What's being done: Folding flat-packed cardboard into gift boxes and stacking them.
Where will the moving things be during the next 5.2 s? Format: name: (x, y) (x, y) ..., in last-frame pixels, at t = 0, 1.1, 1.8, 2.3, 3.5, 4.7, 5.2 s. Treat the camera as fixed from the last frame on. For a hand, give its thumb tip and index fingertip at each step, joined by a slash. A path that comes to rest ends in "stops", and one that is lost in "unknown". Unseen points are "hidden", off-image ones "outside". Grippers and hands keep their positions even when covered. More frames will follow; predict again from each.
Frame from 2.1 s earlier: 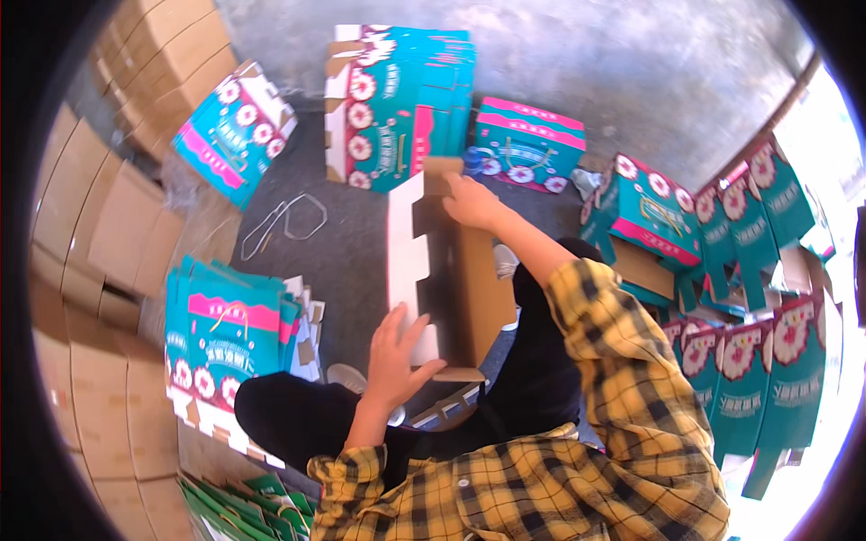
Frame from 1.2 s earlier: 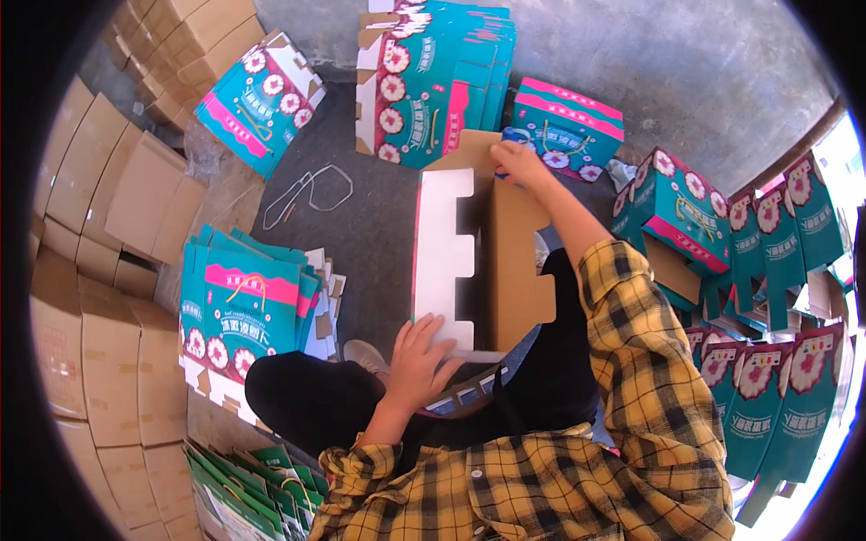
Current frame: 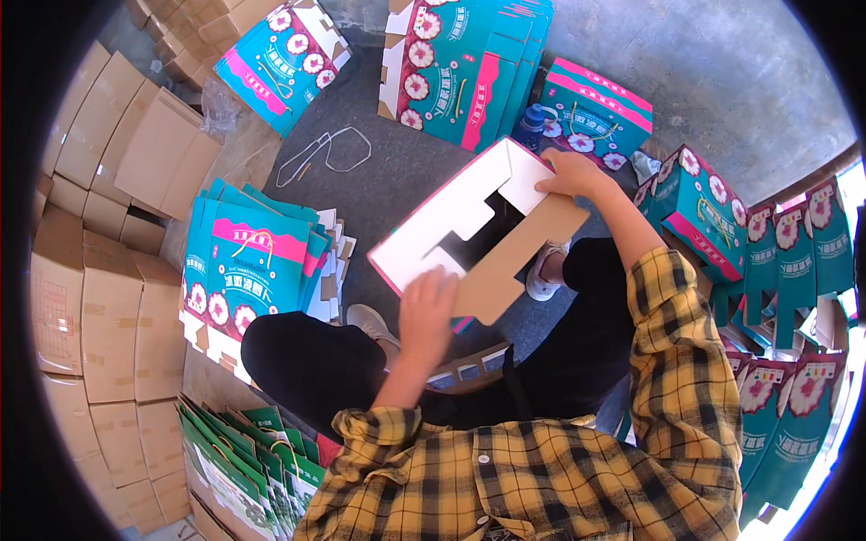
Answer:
teal and pink gift box: (476, 233) (478, 244) (477, 250) (437, 175) (457, 216) (461, 229) (458, 231)
left hand: (448, 300)/(453, 275) (473, 308)/(459, 279) (372, 263)/(405, 266) (342, 256)/(359, 239) (481, 311)/(476, 287) (390, 232)/(381, 227) (402, 245)/(396, 249)
right hand: (539, 185)/(546, 157) (538, 267)/(519, 239) (541, 161)/(532, 187) (563, 132)/(542, 142) (473, 467)/(446, 433) (499, 148)/(498, 157) (513, 145)/(517, 166)

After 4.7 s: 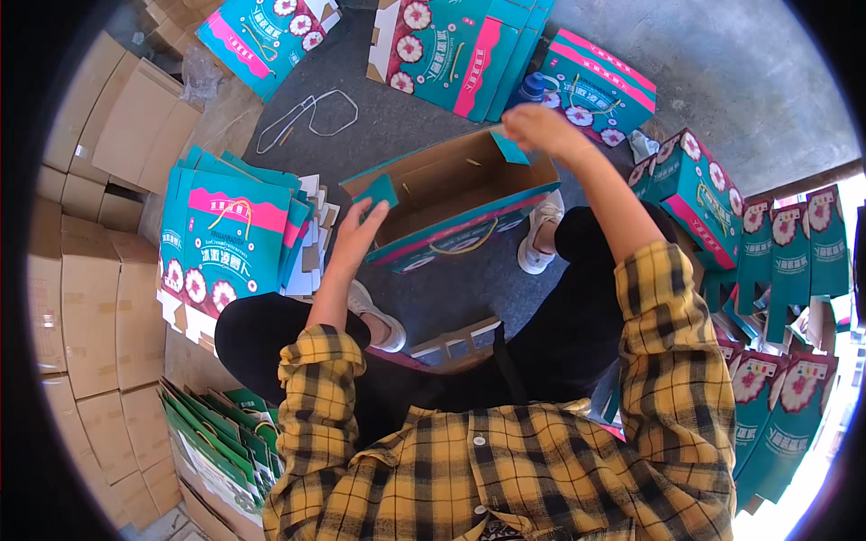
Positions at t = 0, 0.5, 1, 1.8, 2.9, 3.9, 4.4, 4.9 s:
teal and pink gift box: (451, 200) (442, 201) (443, 203) (435, 209) (440, 199) (724, 177) (736, 193) (745, 192)
left hand: (374, 202)/(364, 198) (387, 217)/(379, 221) (357, 222)/(343, 212) (400, 233)/(351, 217) (383, 225)/(373, 230) (665, 168)/(657, 134) (694, 209)/(683, 177) (675, 201)/(678, 161)
right hand: (497, 114)/(495, 125) (510, 113)/(511, 136) (511, 176)/(504, 136) (508, 176)/(499, 139) (513, 189)/(526, 187) (715, 250)/(724, 252) (727, 273)/(733, 270) (728, 226)/(740, 208)

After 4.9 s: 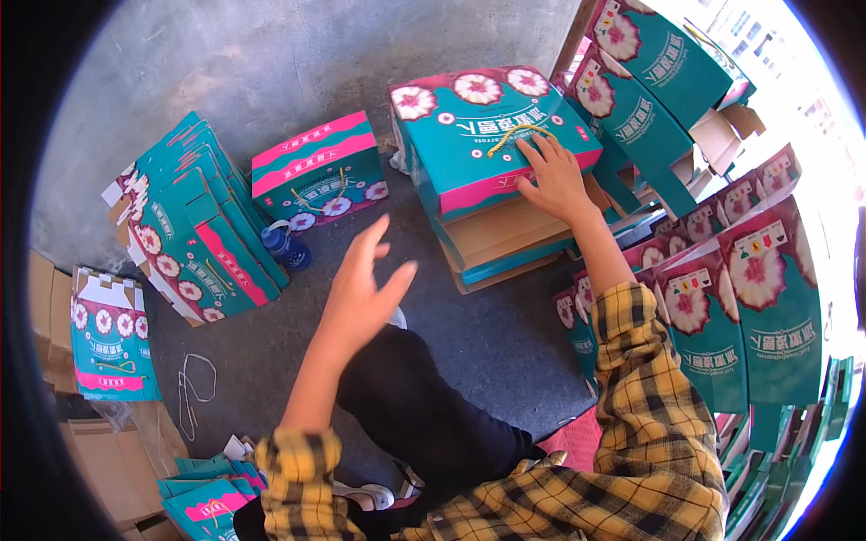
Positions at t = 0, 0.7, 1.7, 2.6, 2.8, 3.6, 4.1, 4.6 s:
teal and pink gift box: (490, 149) (506, 152) (509, 150) (487, 159) (487, 159) (487, 159) (502, 154) (520, 159)
stack of teal gift boxes: (503, 264) (503, 264) (503, 264) (503, 264) (503, 264) (467, 245) stops
left hand: (413, 273)/(384, 221) (430, 403)/(417, 365) (430, 406)/(413, 369) (403, 420)/(395, 391) (397, 424)/(390, 394) (401, 425)/(397, 396) (394, 426)/(389, 400) (390, 425)/(383, 395)
right hand: (527, 172)/(522, 138) (608, 106)/(625, 100) (436, 141)/(424, 113) (437, 261)/(437, 254) (481, 265)/(476, 266) (466, 266)/(477, 254) (464, 257)/(473, 257) (463, 267)/(474, 265)

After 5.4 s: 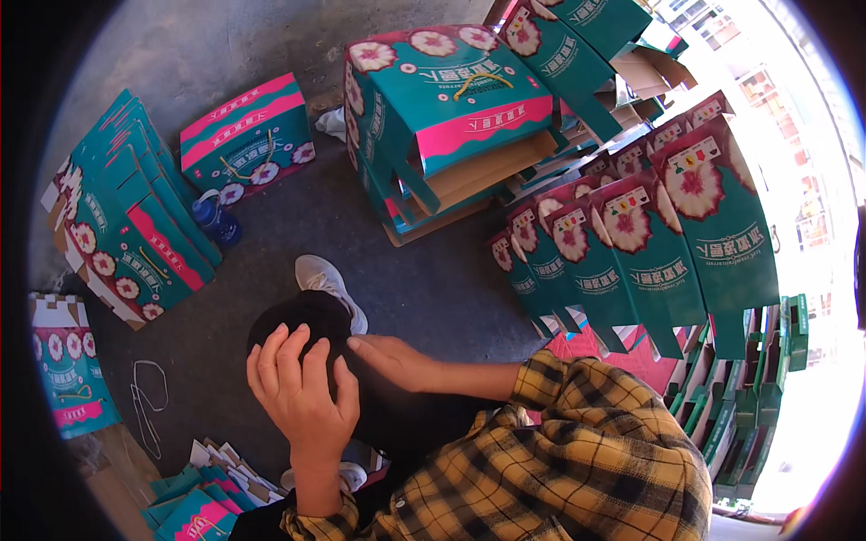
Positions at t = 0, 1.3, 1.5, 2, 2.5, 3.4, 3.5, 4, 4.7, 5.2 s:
teal and pink gift box: (457, 111) (467, 109) (460, 113) (493, 107) (524, 100) (482, 119) stops
teal and pink gift box: (200, 521) (200, 521) (200, 521) (200, 521) (200, 521) (200, 521) (200, 521) (200, 521) outside (155, 524)
stack of teal gift boxes: (413, 206) (391, 172) (383, 176) (423, 163) (457, 151) (437, 174) stops
left hand: (337, 362)/(323, 342) (427, 323)/(419, 298) (424, 327)/(414, 300) (467, 342)/(438, 308) (458, 329)/(439, 299) (265, 514)/(242, 508) outside (319, 536)/outside outside outside
right hand: (354, 340)/(348, 341) (359, 178)/(373, 170) (358, 176)/(371, 168) (404, 162)/(408, 160) (433, 153)/(442, 148) (277, 348)/(252, 332) (267, 348)/(249, 338) (226, 321)/(236, 309) (227, 303)/(236, 294) (198, 376)/(192, 366)

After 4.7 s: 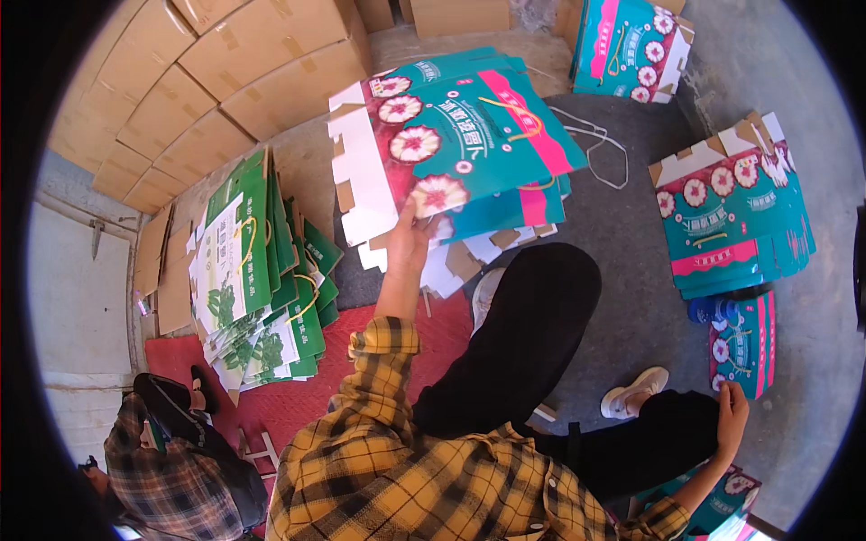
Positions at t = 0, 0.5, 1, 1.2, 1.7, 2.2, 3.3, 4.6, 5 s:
teal and pink gift box: (453, 146) (625, 147) (654, 336) (647, 332) (644, 308) (661, 282) (616, 285) (667, 316) (666, 318)
left hand: (410, 194)/(418, 189) (608, 263)/(608, 232) (607, 349)/(614, 335) (601, 344)/(609, 329) (590, 286)/(582, 256) (655, 341)/(651, 269) (633, 266)/(636, 250) (652, 311)/(680, 276) (652, 318)/(676, 283)
right hand: (727, 383)/(723, 384) (725, 363)/(725, 352) (756, 339)/(750, 326) (736, 349)/(735, 335) (723, 337)/(721, 334) (682, 335)/(686, 338) (665, 306)/(664, 296) (647, 384)/(657, 373) (636, 405)/(640, 401)

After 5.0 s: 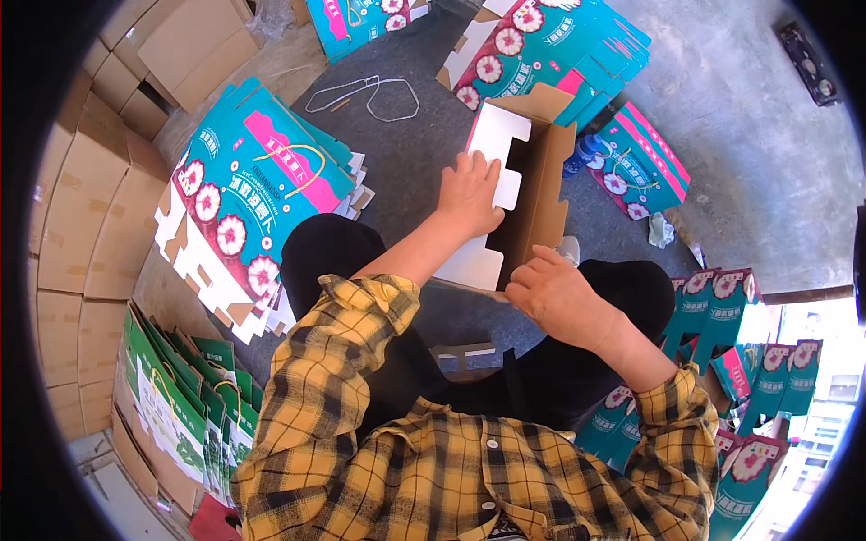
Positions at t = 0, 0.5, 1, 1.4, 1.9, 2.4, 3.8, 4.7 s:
teal and pink gift box: (511, 196) (520, 197) (513, 192) (511, 191) (515, 230) (505, 227) (512, 234) (502, 239)
left hand: (491, 208)/(492, 160) (489, 208)/(485, 167) (525, 302)/(521, 278) (501, 272)/(505, 244) (476, 297)/(478, 266) (485, 292)/(481, 253) (399, 237)/(411, 226) (408, 231)/(413, 227)
right hand: (519, 300)/(519, 294) (509, 263)/(520, 247) (503, 251)/(511, 238) (577, 150)/(583, 136) (589, 189)/(569, 209) (547, 256)/(537, 214) (597, 191)/(580, 202) (582, 216)/(573, 209)

